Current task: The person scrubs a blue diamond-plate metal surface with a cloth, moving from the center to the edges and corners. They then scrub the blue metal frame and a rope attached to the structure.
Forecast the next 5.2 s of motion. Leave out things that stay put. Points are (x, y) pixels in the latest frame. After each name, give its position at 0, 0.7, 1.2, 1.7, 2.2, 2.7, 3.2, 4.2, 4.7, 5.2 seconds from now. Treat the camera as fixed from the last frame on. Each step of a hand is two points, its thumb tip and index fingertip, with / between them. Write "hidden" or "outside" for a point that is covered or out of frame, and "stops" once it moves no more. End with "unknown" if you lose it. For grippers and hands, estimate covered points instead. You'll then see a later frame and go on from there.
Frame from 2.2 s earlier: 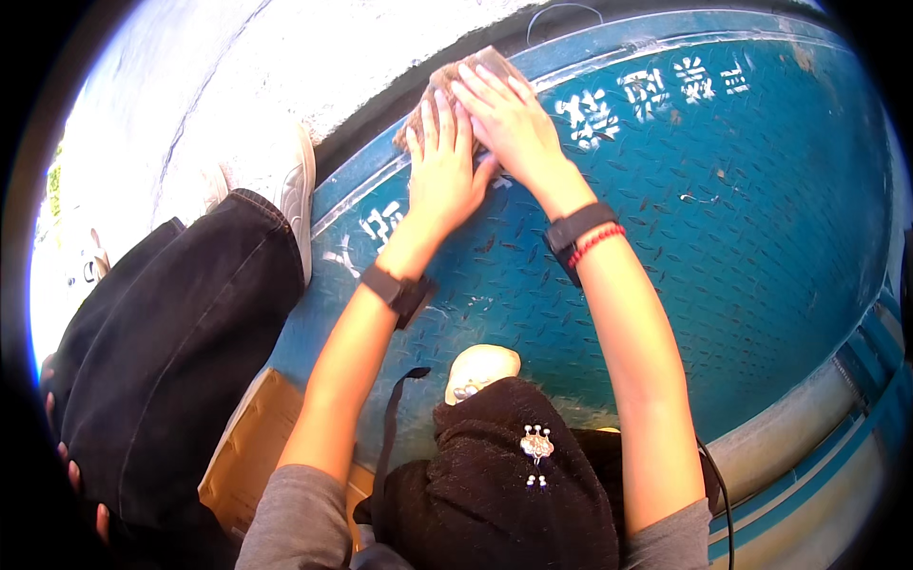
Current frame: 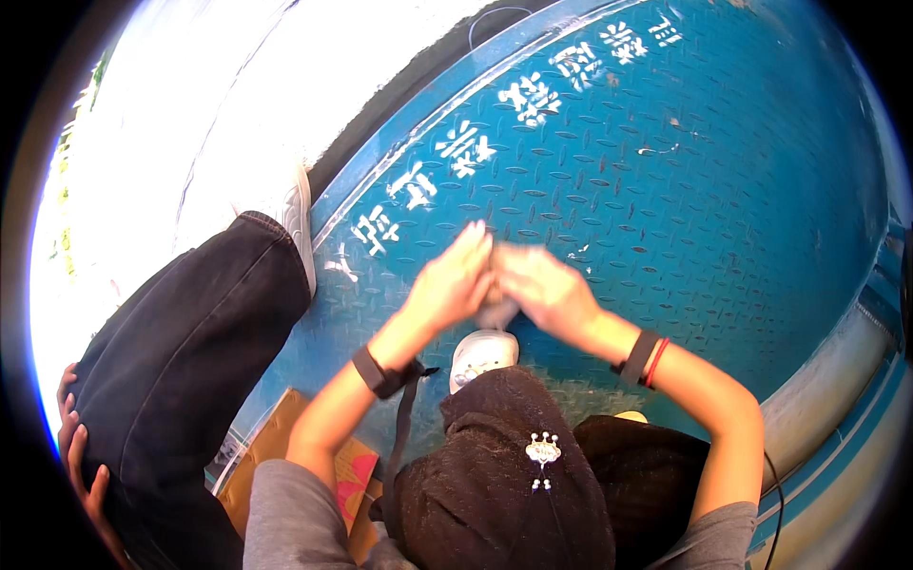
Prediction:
brown cleaning cloth: (496, 285) (520, 232) (509, 246) (533, 283) (561, 360) (571, 385) (556, 382) (469, 320) (508, 383) (544, 395)
left hand: (490, 270)/(493, 228) (498, 251)/(504, 239) (497, 267)/(505, 250) (526, 299)/(522, 283) (554, 368)/(559, 356) (563, 396)/(564, 385) (543, 401)/(547, 395) (461, 332)/(460, 321) (493, 394)/(497, 387) (544, 403)/(540, 392)
right hand: (523, 278)/(509, 260) (526, 254)/(526, 244) (524, 247)/(517, 239) (547, 290)/(542, 283) (572, 378)/(572, 369) (584, 403)/(581, 394) (573, 393)/(571, 388) (487, 325)/(478, 317) (523, 393)/(520, 386) (553, 400)/(549, 388)

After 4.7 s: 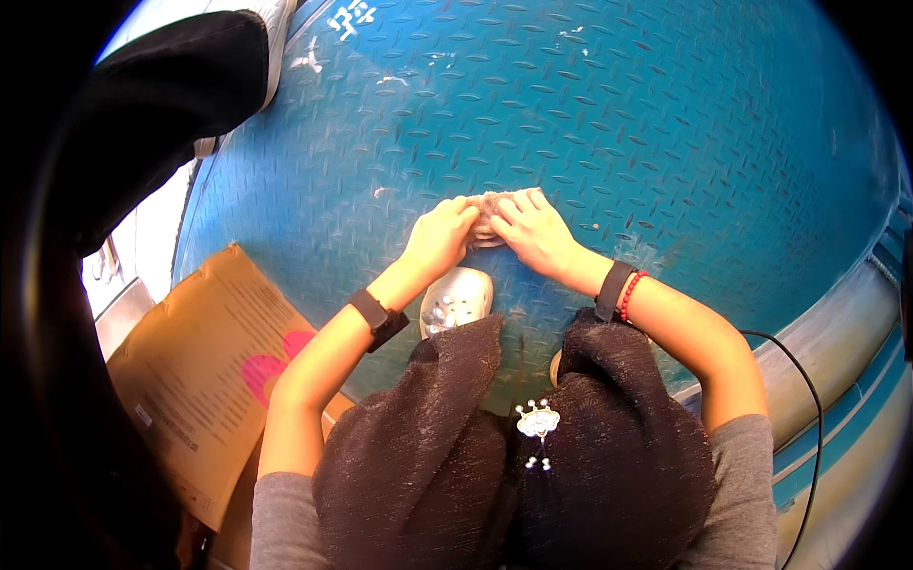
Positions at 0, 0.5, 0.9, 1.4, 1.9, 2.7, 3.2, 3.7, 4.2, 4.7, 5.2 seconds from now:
brown cleaning cloth: (485, 217) (532, 241) (530, 247) (531, 240) (545, 238) (623, 342) (633, 328) (631, 339) (644, 351) (670, 345) (597, 388)
left hand: (464, 235)/(470, 222) (532, 255)/(527, 236) (519, 257)/(524, 232) (508, 244)/(521, 221) (539, 240)/(543, 220) (616, 356)/(618, 345) (627, 339)/(635, 334) (622, 350)/(629, 340) (638, 354)/(647, 351) (665, 345)/(676, 343) (578, 392)/(589, 388)
right hand: (504, 232)/(501, 221) (543, 249)/(538, 231) (536, 251)/(530, 231) (533, 237)/(532, 227) (551, 239)/(555, 231) (610, 358)/(618, 353) (627, 348)/(632, 342) (629, 351)/(634, 344) (635, 362)/(646, 357) (661, 359)/(670, 356) (574, 405)/(599, 405)

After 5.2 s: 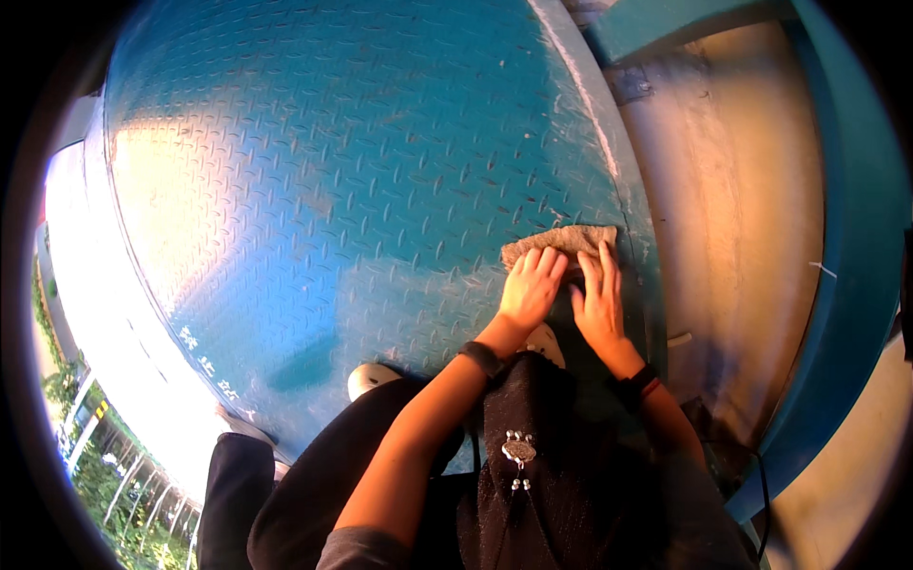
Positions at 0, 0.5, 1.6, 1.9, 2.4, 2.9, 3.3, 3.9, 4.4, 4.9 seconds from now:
brown cleaning cloth: (562, 248) (564, 246) (548, 217) (549, 226) (529, 120) (538, 129) (555, 252) (505, 98) (500, 100) (538, 281)
left hand: (560, 278)/(561, 259) (549, 281)/(568, 252) (534, 255)/(547, 218) (536, 258)/(553, 222) (529, 137)/(541, 105) (545, 153)/(550, 122) (540, 285)/(556, 250) (494, 112)/(501, 80) (499, 129)/(496, 98) (520, 312)/(537, 281)
right hand: (578, 286)/(583, 254) (569, 278)/(575, 241) (569, 239)/(556, 211) (569, 246)/(560, 221) (559, 128)/(545, 106) (568, 141)/(553, 121) (573, 268)/(565, 250) (520, 99)/(507, 83) (520, 111)/(505, 96) (559, 297)/(546, 282)

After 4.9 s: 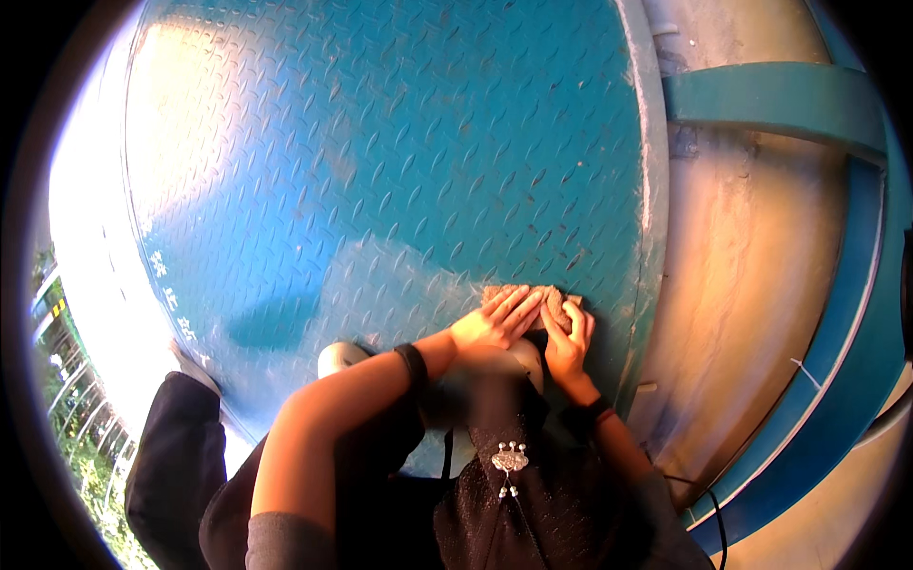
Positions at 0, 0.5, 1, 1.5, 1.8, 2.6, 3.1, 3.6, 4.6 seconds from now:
brown cleaning cloth: (536, 305) (540, 302) (442, 273) (336, 243) (468, 308) (320, 302) (396, 323) (443, 314) (455, 268)
left hand: (512, 331)/(537, 306) (518, 311)/(529, 301) (430, 300)/(431, 287) (327, 261)/(328, 253) (464, 333)/(463, 316) (322, 321)/(312, 309) (398, 345)/(390, 332) (440, 336)/(437, 323) (404, 294)/(421, 260)
right hand: (551, 325)/(543, 308) (556, 315)/(543, 301) (474, 276)/(444, 272) (366, 226)/(338, 239) (492, 305)/(468, 310) (335, 284)/(318, 297) (420, 309)/(398, 321) (469, 311)/(447, 316) (496, 170)/(460, 223)

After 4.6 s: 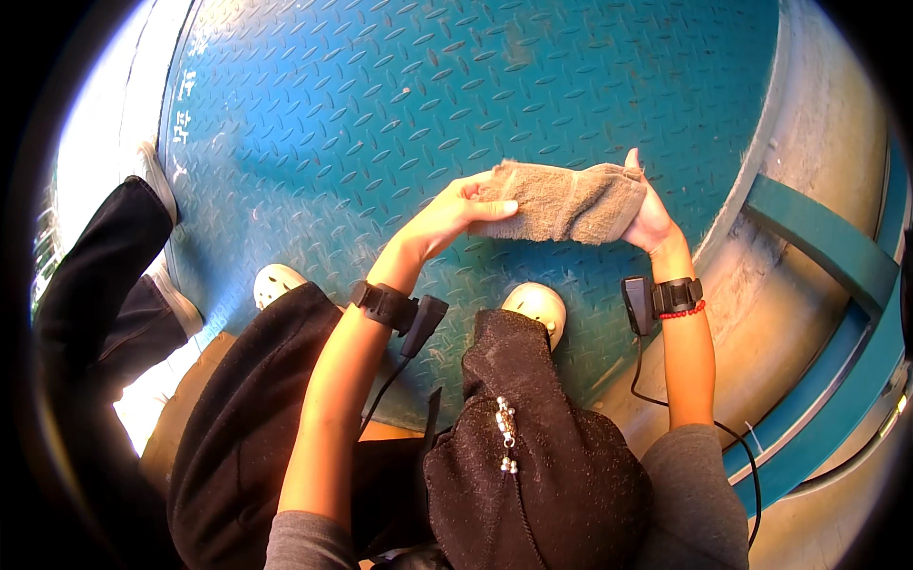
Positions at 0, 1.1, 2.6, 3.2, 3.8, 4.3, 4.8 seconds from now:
brown cleaning cloth: (559, 202) (579, 205) (566, 213) (554, 221) (516, 254) (536, 256) (577, 249)
left hand: (513, 195)/(524, 177) (519, 205)/(531, 153) (534, 202)/(539, 191) (518, 182)/(529, 163) (461, 304)/(470, 296) (499, 265)/(519, 227) (580, 282)/(573, 254)
right hand: (637, 150)/(582, 169) (678, 166)/(619, 170) (631, 189)/(606, 183) (610, 214)/(599, 195) (567, 294)/(555, 281) (552, 263)/(573, 244) (592, 281)/(614, 251)

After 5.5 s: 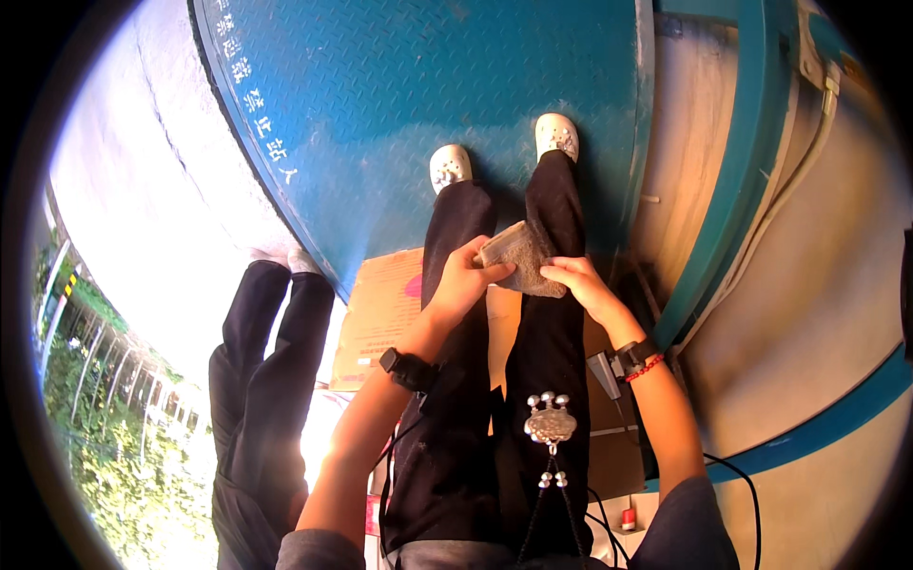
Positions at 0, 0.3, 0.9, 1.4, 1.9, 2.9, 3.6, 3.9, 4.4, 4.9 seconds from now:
brown cleaning cloth: (521, 261) (463, 300) (476, 311) (417, 244) (443, 264) (565, 187) (590, 141) (603, 121) (605, 119) (605, 174)
left hand: (510, 265)/(508, 253) (433, 279)/(433, 265) (455, 323)/(453, 291) (379, 218)/(376, 203) (417, 240)/(407, 219) (566, 165)/(572, 147) (586, 108)/(589, 97) (597, 95)/(605, 83) (586, 116)/(612, 113) (591, 177)/(614, 174)
right hand: (543, 270)/(535, 276) (479, 316)/(474, 300) (502, 321)/(510, 306) (451, 266)/(456, 256) (472, 288)/(467, 282) (568, 207)/(580, 207) (592, 166)/(604, 176) (608, 148)/(612, 148) (590, 116)/(616, 117) (596, 175)/(617, 176)

